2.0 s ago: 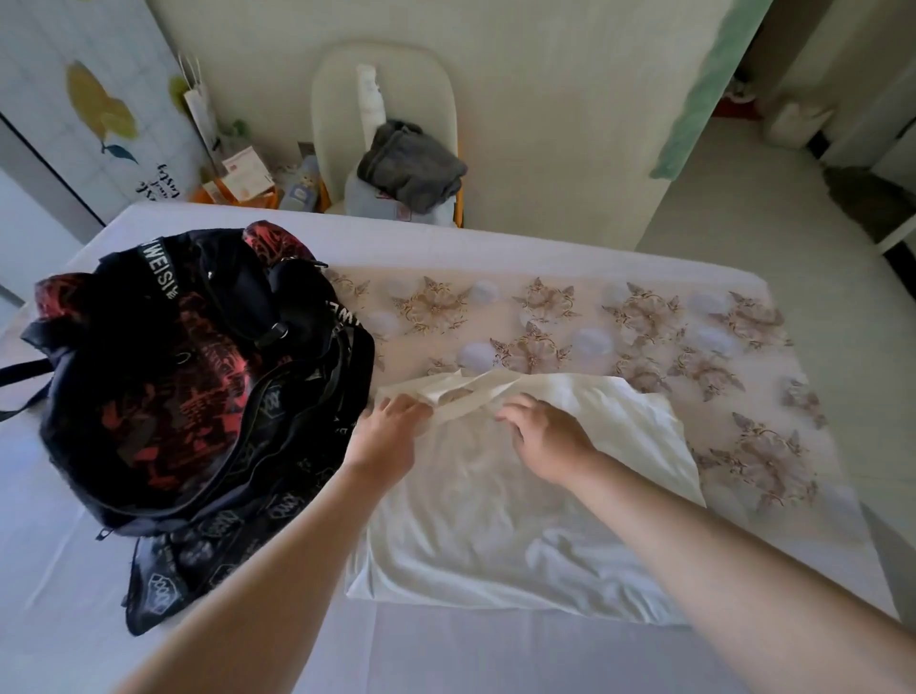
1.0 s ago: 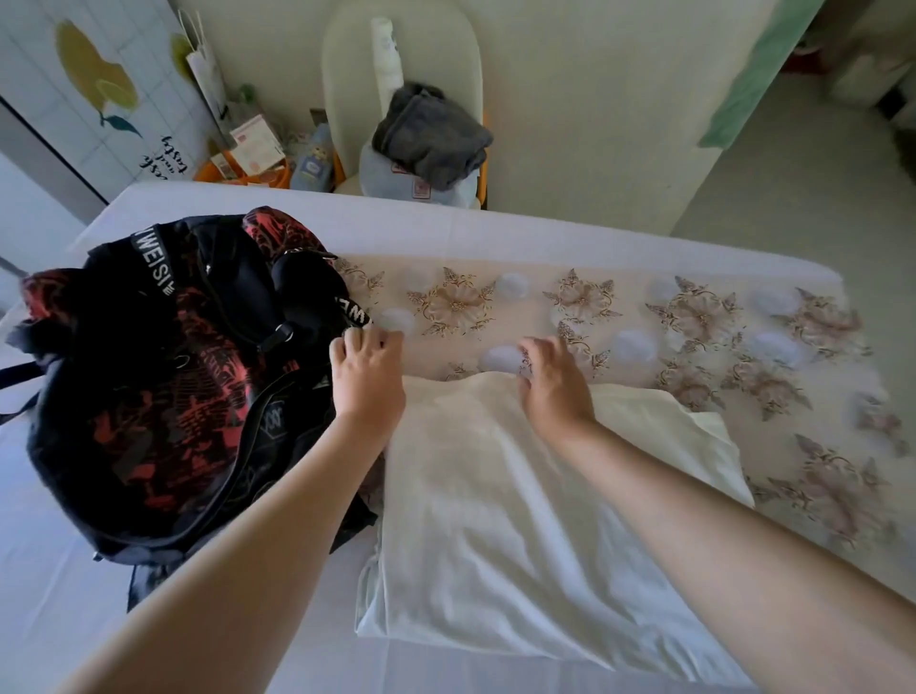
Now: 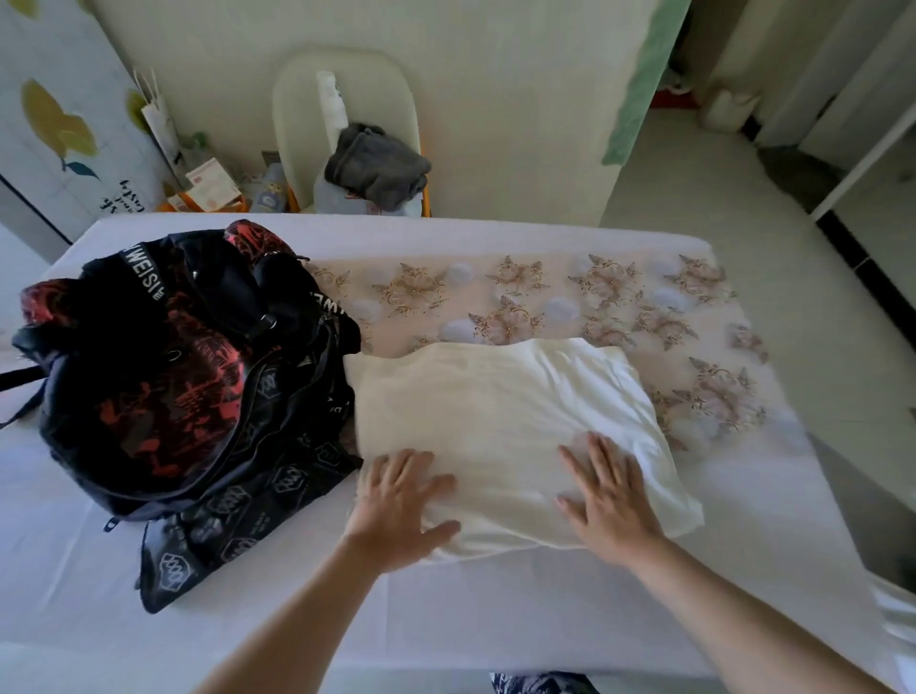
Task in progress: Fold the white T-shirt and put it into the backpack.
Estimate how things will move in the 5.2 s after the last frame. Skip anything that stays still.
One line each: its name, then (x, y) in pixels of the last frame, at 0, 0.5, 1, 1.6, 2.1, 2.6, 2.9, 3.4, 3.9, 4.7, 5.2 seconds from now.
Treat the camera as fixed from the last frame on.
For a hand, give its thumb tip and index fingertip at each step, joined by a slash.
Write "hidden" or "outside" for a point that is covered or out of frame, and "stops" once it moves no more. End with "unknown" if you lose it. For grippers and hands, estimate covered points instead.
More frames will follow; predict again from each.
white T-shirt: (508, 446) (502, 422) (525, 456) (473, 459) (478, 454) (484, 455) (463, 448) (469, 440) (512, 400) (512, 415) (547, 391)
left hand: (455, 527)/(451, 487) (606, 400)/(652, 392) (611, 386)/(638, 391) (453, 416)/(483, 405) (542, 355)/(534, 337) (518, 330)/(515, 331) (518, 406)/(514, 377) (517, 413)/(503, 368) (568, 424)/(549, 376) (435, 442)/(417, 417) (485, 403)/(478, 397)
right hand: (555, 490)/(566, 454) (649, 476)/(672, 450) (640, 468)/(657, 467) (547, 442)/(540, 437) (557, 422)/(576, 433) (572, 433)/(586, 445) (531, 424)/(531, 389) (549, 360)/(532, 316) (567, 409)/(555, 374) (437, 366)/(400, 362) (550, 323)/(532, 321)

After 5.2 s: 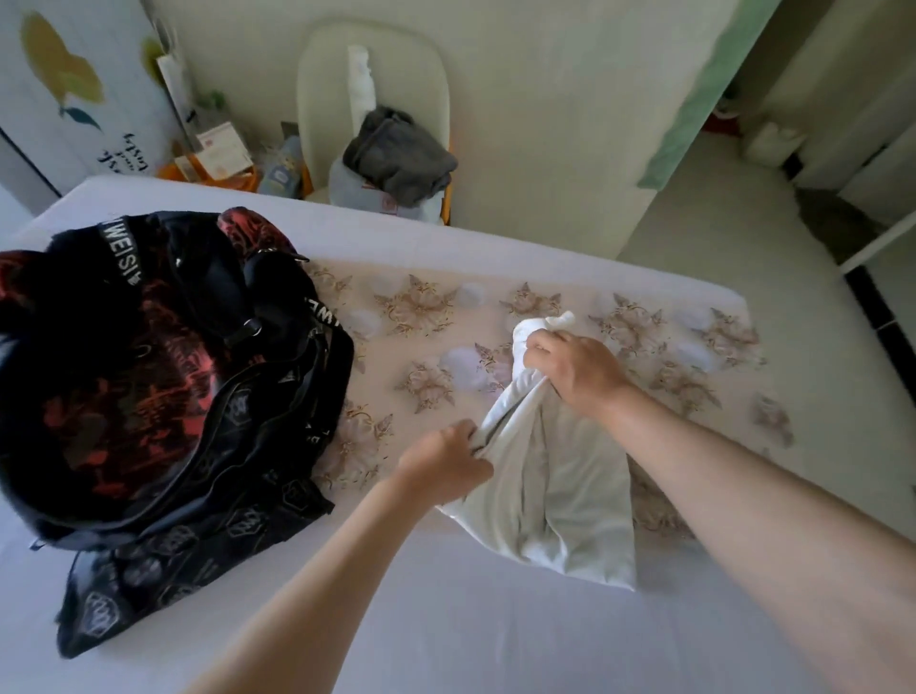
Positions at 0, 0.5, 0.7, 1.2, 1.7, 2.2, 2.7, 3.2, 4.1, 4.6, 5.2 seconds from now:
white T-shirt: (551, 458) (572, 464) (566, 465) (564, 469) (564, 470) (569, 462) (577, 464) (567, 458) (560, 470) (566, 483) (571, 459)
left hand: (480, 464)/(473, 455) (569, 504)/(582, 463) (562, 541)/(573, 468) (559, 361)/(570, 341) (543, 385)/(561, 365) (567, 540)/(561, 488) (512, 550)/(504, 556) (523, 549)/(547, 545) (563, 508)/(577, 479) (542, 499)/(550, 469) (585, 451)/(578, 408)
right hand: (565, 376)/(545, 373) (615, 464)/(601, 418) (595, 471)/(595, 435) (626, 377)/(624, 384) (624, 409)/(637, 424) (650, 473)/(665, 501) (671, 550)/(701, 589) (612, 593)/(605, 529) (580, 541)/(584, 486) (606, 526)/(602, 488) (607, 458)/(607, 425)

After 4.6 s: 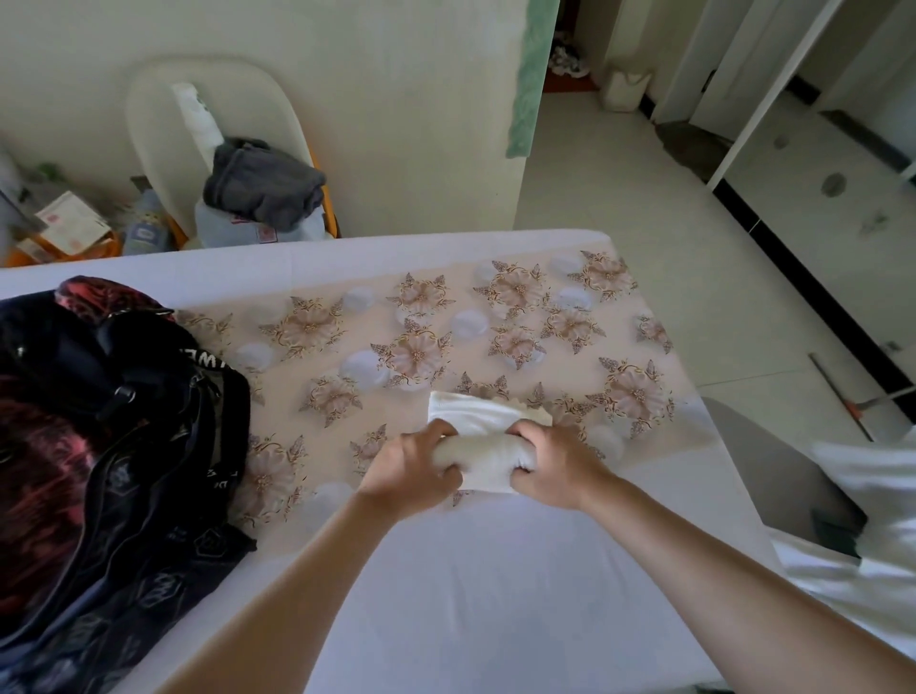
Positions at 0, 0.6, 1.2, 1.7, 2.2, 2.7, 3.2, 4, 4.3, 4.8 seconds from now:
white T-shirt: (487, 446) (489, 425) (437, 475) (393, 503) (348, 497) (322, 519) (334, 508) stops
black and red backpack: (103, 472) (103, 472) (103, 472) (103, 472) (103, 472) (103, 472) (139, 474) (129, 490) (129, 472) (120, 470)
left hand: (450, 467)/(453, 438) (483, 412)/(474, 375) (424, 451)/(406, 434) (368, 524)/(336, 481) (326, 487)/(300, 442) (285, 509)/(270, 463) (82, 558)/(67, 526) outside outside outside
right hand: (515, 472)/(507, 440) (506, 412)/(503, 382) (451, 456)/(444, 409) (391, 503)/(426, 453) (334, 475)/(340, 420) (298, 491)/(299, 438) (132, 493)/(62, 489) outside (27, 396)/outside (39, 404)/outside

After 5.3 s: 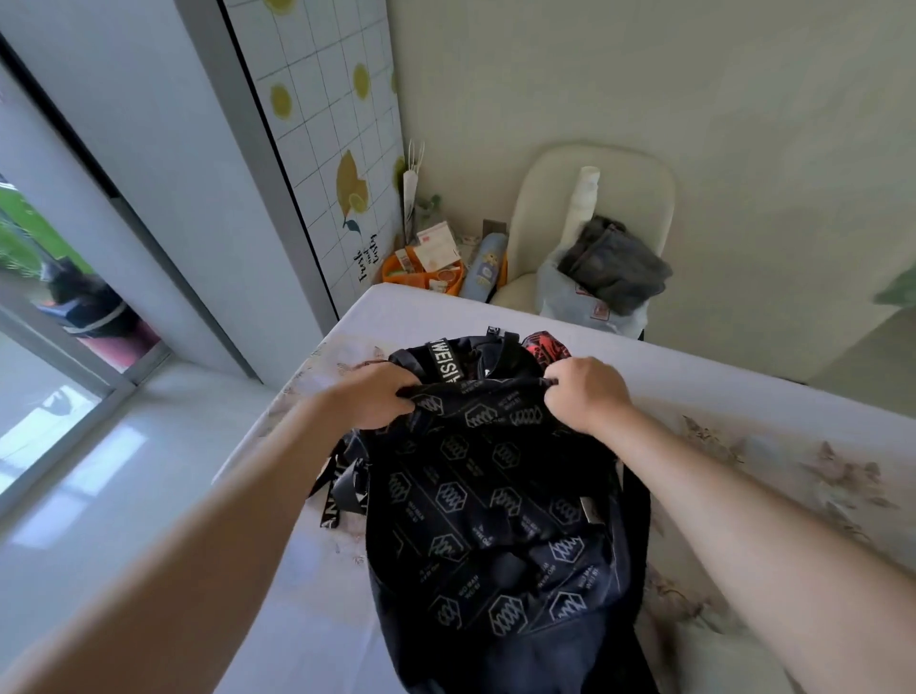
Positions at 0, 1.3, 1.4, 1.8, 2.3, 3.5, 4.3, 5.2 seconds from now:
white T-shirt: (723, 661) outside outside outside outside (460, 562) (442, 506) (413, 428)
black and red backpack: (501, 508) (549, 569) (549, 569) (549, 569) (549, 569) (504, 514) (509, 517) (497, 491)
left hand: (404, 402)/(420, 406) (738, 682)/(712, 632) outside/(698, 626) outside/(753, 677) outside/(882, 634) (421, 483)/(444, 457) (462, 437)/(464, 424) (418, 360)/(427, 371)
right hand: (562, 396)/(557, 402) (769, 683)/(791, 651) outside/(781, 672) outside outside/(814, 675) (440, 574)/(461, 480) (442, 564)/(436, 493) (443, 450)/(426, 395)

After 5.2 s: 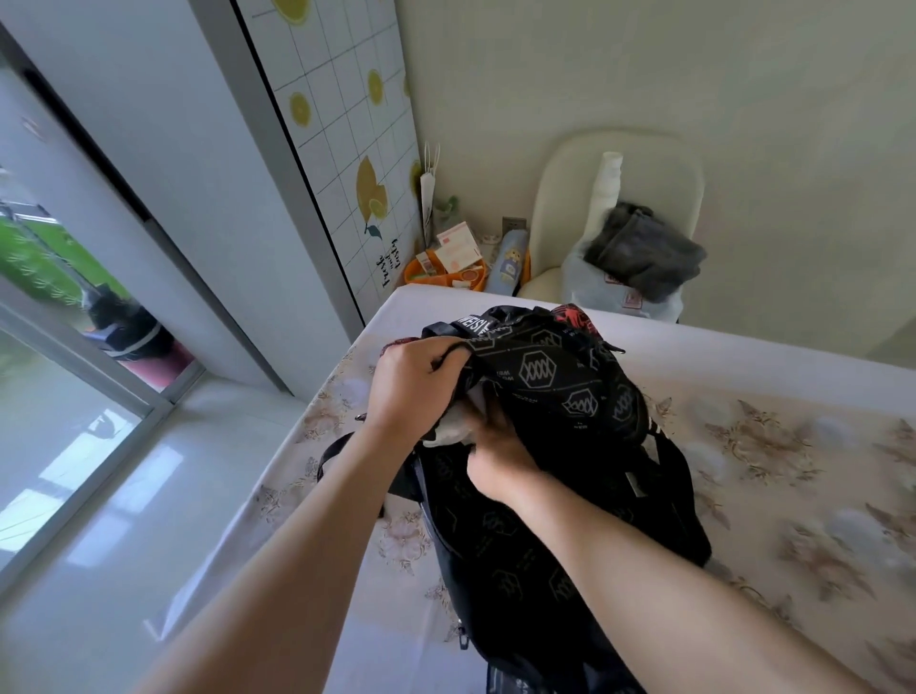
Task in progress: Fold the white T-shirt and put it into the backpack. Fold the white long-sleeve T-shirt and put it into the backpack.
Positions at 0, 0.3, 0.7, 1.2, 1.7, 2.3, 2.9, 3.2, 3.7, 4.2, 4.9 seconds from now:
left hand: (458, 350)/(468, 361) (472, 372)/(486, 360) (766, 510)/(758, 470) outside unknown
right hand: (486, 446)/(464, 390) (491, 482)/(485, 449) (797, 561)/(760, 537) outside unknown

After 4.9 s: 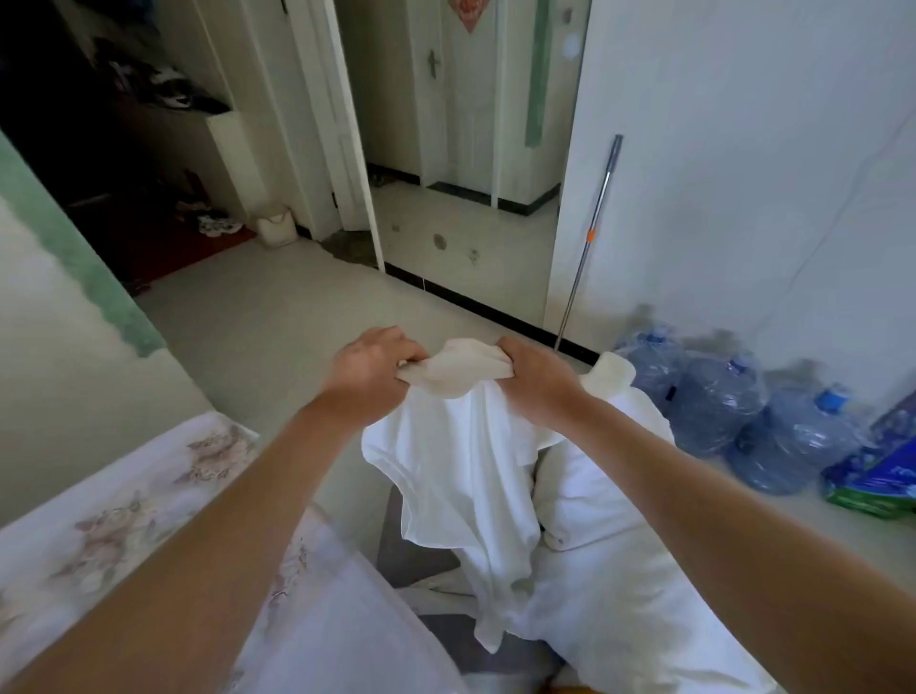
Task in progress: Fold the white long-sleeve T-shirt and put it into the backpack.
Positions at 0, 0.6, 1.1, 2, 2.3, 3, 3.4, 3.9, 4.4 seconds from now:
white long-sleeve T-shirt: (461, 458) (128, 679) (151, 681) outside outside outside outside outside outside
left hand: (392, 374)/(427, 362) outside outside outside/(123, 691) outside outside outside outside outside
right hand: (509, 373)/(497, 368) (65, 641)/(95, 612) outside/(86, 683) outside/(157, 676) outside outside/(17, 687) outside outside/(62, 689) (123, 670)/(134, 669)

